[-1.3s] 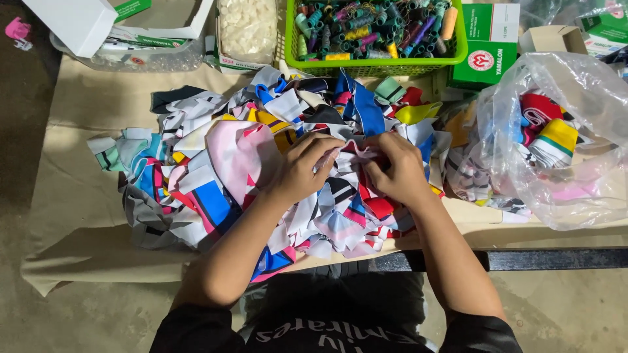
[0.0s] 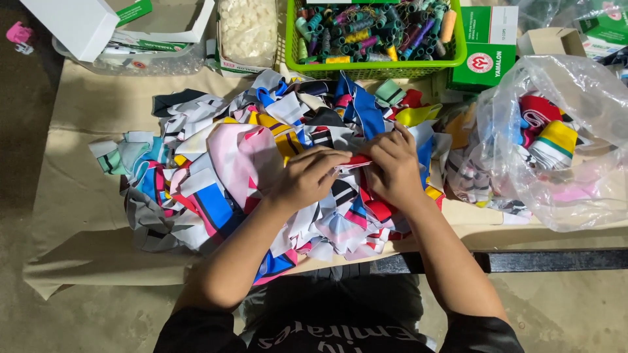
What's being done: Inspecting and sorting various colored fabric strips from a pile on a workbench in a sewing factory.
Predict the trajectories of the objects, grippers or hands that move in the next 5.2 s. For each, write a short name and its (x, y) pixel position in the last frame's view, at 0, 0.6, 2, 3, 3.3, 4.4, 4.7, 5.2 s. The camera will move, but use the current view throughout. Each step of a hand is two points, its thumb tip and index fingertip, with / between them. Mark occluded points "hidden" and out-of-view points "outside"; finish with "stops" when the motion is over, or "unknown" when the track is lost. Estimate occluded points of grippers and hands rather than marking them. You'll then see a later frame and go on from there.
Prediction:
red and white fabric strip: (355, 162) (362, 162) (354, 157) (353, 156) (357, 159) (351, 147) (350, 159) (348, 164)
left hand: (338, 162)/(352, 161) (345, 172)/(348, 163) (345, 162)/(352, 161) (346, 161)/(357, 154) (342, 158)/(352, 152) (347, 161)/(345, 152) (347, 168)/(346, 153) (342, 164)/(342, 149)
right hand: (371, 162)/(360, 154) (387, 141)/(387, 131) (364, 159)/(364, 156) (360, 162)/(354, 144) (357, 162)/(354, 151) (353, 160)/(352, 150) (354, 164)/(350, 158) (353, 167)/(348, 157)

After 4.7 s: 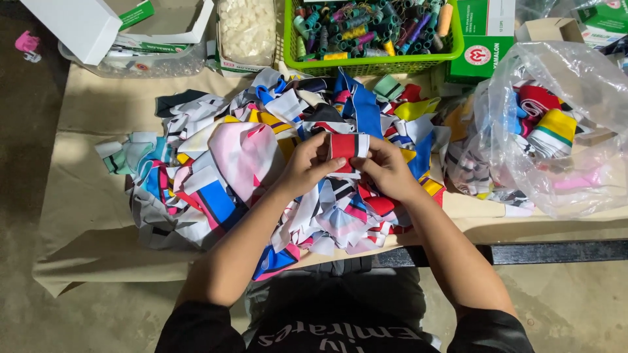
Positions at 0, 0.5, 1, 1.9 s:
left hand: (345, 160)/(344, 146) (340, 157)/(339, 142) (337, 152)/(343, 150) (337, 157)/(331, 144)

